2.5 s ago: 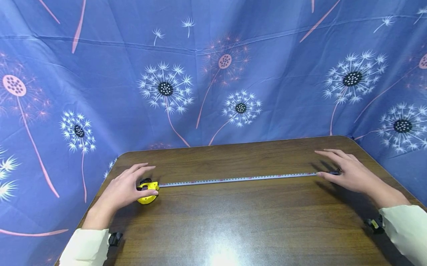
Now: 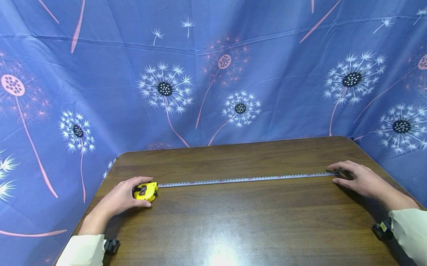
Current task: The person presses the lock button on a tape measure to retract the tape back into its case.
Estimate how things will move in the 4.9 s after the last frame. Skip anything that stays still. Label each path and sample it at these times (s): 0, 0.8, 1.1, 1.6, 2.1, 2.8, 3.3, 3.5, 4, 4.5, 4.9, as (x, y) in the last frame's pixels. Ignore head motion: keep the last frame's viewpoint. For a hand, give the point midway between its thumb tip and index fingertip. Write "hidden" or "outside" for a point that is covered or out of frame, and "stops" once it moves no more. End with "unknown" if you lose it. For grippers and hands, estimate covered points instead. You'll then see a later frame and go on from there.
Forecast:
yellow tape measure: (146, 191) (146, 192) (146, 192) (145, 191) (142, 186) (139, 179) (138, 177) stops
left hand: (154, 193) (154, 193) (153, 193) (152, 192) (150, 187) (148, 182) (147, 179) stops
right hand: (338, 176) (340, 174) (340, 174) (339, 172) (343, 167) (344, 158) (344, 155) stops

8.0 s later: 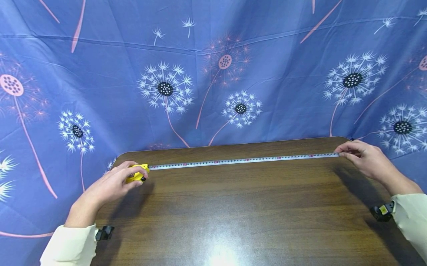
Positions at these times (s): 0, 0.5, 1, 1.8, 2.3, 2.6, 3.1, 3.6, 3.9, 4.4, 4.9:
right hand: (347, 154) (347, 154) (348, 154) (347, 155) (345, 155) (345, 157) (340, 159) (337, 161) (335, 162) (333, 162) (332, 163)

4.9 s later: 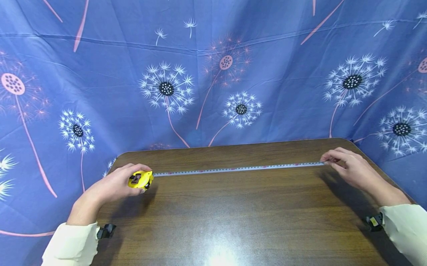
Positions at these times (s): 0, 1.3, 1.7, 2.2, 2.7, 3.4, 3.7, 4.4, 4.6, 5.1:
yellow tape measure: (141, 180) (143, 180) (143, 181) (144, 181) (145, 182) (147, 182) stops
left hand: (149, 182) (150, 183) (151, 184) (151, 184) (153, 184) (154, 185) (155, 185) stops
right hand: (331, 164) (326, 164) (324, 165) (321, 166) (317, 166) (314, 166) (312, 167) (311, 168) (310, 169) (305, 168)

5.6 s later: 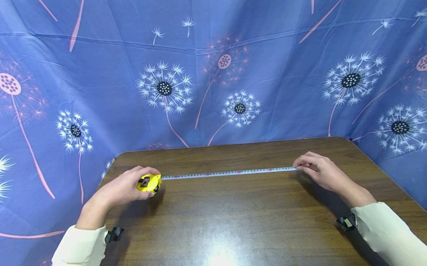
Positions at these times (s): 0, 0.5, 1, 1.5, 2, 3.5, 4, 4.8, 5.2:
yellow tape measure: (149, 183) (150, 184) (152, 184) (153, 183) (155, 184) (160, 185) (161, 184) (163, 184) (164, 184)
left hand: (158, 186) (159, 186) (160, 187) (161, 187) (163, 187) (168, 188) (169, 188) stops
right hand: (302, 168) (301, 169) (299, 168) (297, 169) (294, 169) (288, 171) (287, 170) (283, 171) (281, 171)

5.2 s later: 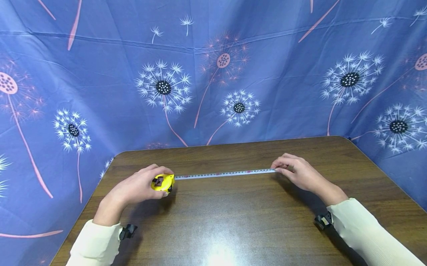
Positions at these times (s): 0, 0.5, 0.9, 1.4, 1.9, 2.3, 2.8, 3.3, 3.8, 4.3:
yellow tape measure: (163, 183) (165, 184) (166, 184) (168, 184) (171, 184) (172, 184) (173, 184) (174, 182) (176, 182) (178, 182)
left hand: (171, 187) (173, 187) (175, 187) (176, 188) (179, 188) (180, 187) (181, 186) (183, 186) (185, 186) (186, 186)
right hand: (280, 171) (280, 171) (279, 172) (277, 172) (275, 173) (274, 173) (271, 173) (269, 171) (266, 173) (265, 174)

